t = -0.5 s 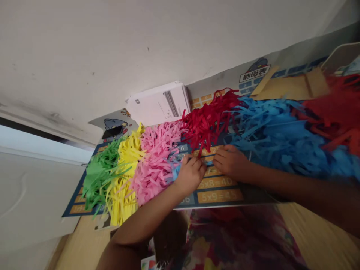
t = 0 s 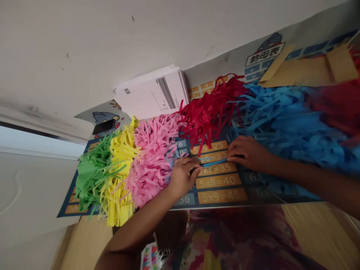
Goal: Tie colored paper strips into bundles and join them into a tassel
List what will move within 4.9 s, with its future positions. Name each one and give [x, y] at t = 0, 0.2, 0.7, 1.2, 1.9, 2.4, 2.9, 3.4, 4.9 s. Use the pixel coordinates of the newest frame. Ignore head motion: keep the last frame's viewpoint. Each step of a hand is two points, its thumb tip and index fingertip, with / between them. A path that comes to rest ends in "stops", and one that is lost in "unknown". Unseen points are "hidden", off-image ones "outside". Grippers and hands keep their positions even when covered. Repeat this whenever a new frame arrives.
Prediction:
blue fringed paper tassel: [213, 163] [213, 164] [213, 163] [220, 232] [213, 220] [203, 208] [205, 213] [215, 214] [219, 211]
left hand: [201, 167]/[201, 168] [201, 165]/[200, 167] [212, 167]/[211, 167] [203, 212]/[219, 215] [225, 203]/[225, 200] [203, 176]/[202, 178] [214, 181]/[216, 181] [227, 193]/[230, 193] [227, 192]/[227, 191]
right hand: [227, 158]/[227, 159] [226, 157]/[228, 158] [215, 161]/[220, 165] [215, 219]/[219, 225] [220, 204]/[225, 204] [236, 123]/[238, 125] [233, 161]/[232, 161] [237, 190]/[237, 186] [234, 192]/[227, 188]

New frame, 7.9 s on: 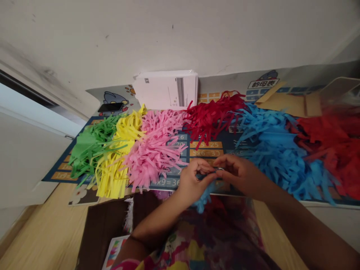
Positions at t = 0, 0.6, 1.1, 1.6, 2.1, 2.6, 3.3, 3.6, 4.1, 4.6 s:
blue fringed paper tassel: [204, 195] [207, 196] [204, 193] [205, 197] [208, 216] hidden hidden hidden hidden hidden
stack of dark red fringed paper: [214, 116] [214, 116] [214, 116] [214, 116] [214, 116] [214, 116] [214, 107] [214, 103] [217, 102] [205, 100]
white string: [220, 170] [221, 173] [218, 171] [221, 174] [282, 182] [262, 173] [255, 179] [256, 175] [258, 186] [258, 186]
left hand: [217, 174]/[208, 168] [218, 172]/[212, 170] [218, 173]/[211, 167] [221, 178]/[220, 174] [228, 194]/[229, 194] [222, 218]/[224, 224] [211, 210]/[222, 209] [210, 193]/[216, 193] [211, 92]/[209, 87] [205, 83]/[205, 85]
right hand: [216, 171]/[213, 167] [220, 173]/[219, 171] [221, 171]/[216, 174] [219, 175]/[220, 173] unknown

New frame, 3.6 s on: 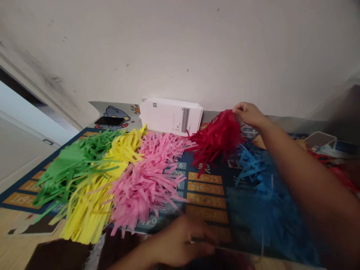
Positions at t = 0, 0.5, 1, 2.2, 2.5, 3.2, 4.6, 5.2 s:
stack of dark red fringed paper: [218, 137] [227, 143] [213, 136] [215, 143] stops
white string: [264, 229] [275, 187] stops
left hand: [216, 252]/[221, 250] [220, 130]/[217, 125] [212, 119]/[212, 120] [210, 143]/[208, 142] [209, 144]/[207, 142] [205, 146]/[201, 147] [208, 139]/[207, 137] [202, 111]/[210, 107]
right hand: [233, 115]/[232, 119] [237, 115]/[235, 117] [226, 132]/[229, 123] [219, 143]/[213, 144] [220, 141]/[217, 144] [220, 141]/[218, 143] [219, 139]/[216, 139] [191, 158]/[196, 142]

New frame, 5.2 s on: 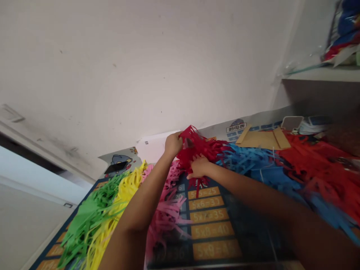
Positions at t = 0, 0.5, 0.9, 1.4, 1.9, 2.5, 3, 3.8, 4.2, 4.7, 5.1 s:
dark red fringed paper sheet: [188, 140] [154, 139] [149, 159] [190, 189] [230, 225] [232, 223] [228, 225] [220, 215] [220, 215] [222, 213] [220, 208]
left hand: [180, 138]/[186, 132] [136, 138]/[141, 127] [129, 158]/[137, 138] [166, 208]/[177, 186] [231, 241]/[231, 226] [229, 242]/[229, 224] [218, 240]/[222, 234] [205, 215]/[204, 207] [205, 212]/[203, 203] [218, 229]/[214, 219] [208, 217]/[210, 214]
right hand: [187, 179]/[190, 163] [185, 176]/[188, 173] [157, 202]/[150, 194] unknown

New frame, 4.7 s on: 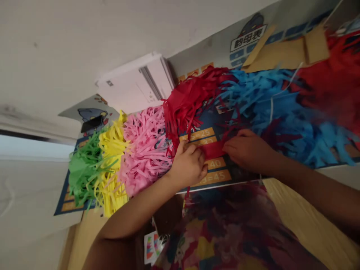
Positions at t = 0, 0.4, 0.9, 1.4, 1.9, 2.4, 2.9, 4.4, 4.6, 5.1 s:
dark red fringed paper sheet: [213, 151] [211, 147] [209, 149] [208, 149] [208, 148] [204, 150] stops
left hand: [208, 165]/[204, 157] [198, 157]/[200, 153] [194, 155]/[194, 156] [193, 151]/[189, 157] [203, 156]/[201, 154] [200, 153]/[198, 154] [191, 154]/[190, 156] [199, 156]/[199, 156] [193, 158]/[195, 157] [193, 155]/[192, 158]
right hand: [229, 152]/[224, 153] [228, 146]/[222, 146] [223, 147]/[225, 150] [220, 142]/[228, 148] [214, 150]/[217, 153] [211, 150]/[213, 153] [221, 148]/[222, 151] [212, 151]/[212, 154] [219, 148]/[219, 150] [216, 145]/[220, 147]

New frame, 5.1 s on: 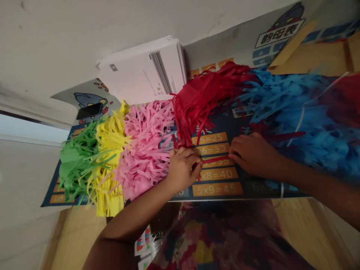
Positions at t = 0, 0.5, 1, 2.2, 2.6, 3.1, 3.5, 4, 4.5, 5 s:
dark red fringed paper sheet: [215, 159] [214, 162] [221, 186] [181, 181] [197, 190] [211, 190] [210, 195] stops
left hand: [201, 161]/[200, 164] [209, 166]/[209, 165] [208, 194]/[220, 187] [158, 163]/[164, 160] [196, 163]/[199, 163] [220, 169]/[222, 171] [224, 176]/[224, 172] [224, 178]/[227, 173] [228, 181]/[228, 176] [231, 184]/[228, 177]
right hand: [229, 153]/[232, 155] [224, 159]/[223, 161] [224, 189]/[216, 183] [225, 113]/[225, 112] [229, 113]/[231, 115] [230, 173]/[230, 161] [231, 174]/[229, 170] [230, 178]/[227, 176] [236, 178]/[231, 176] [233, 177]/[227, 178]

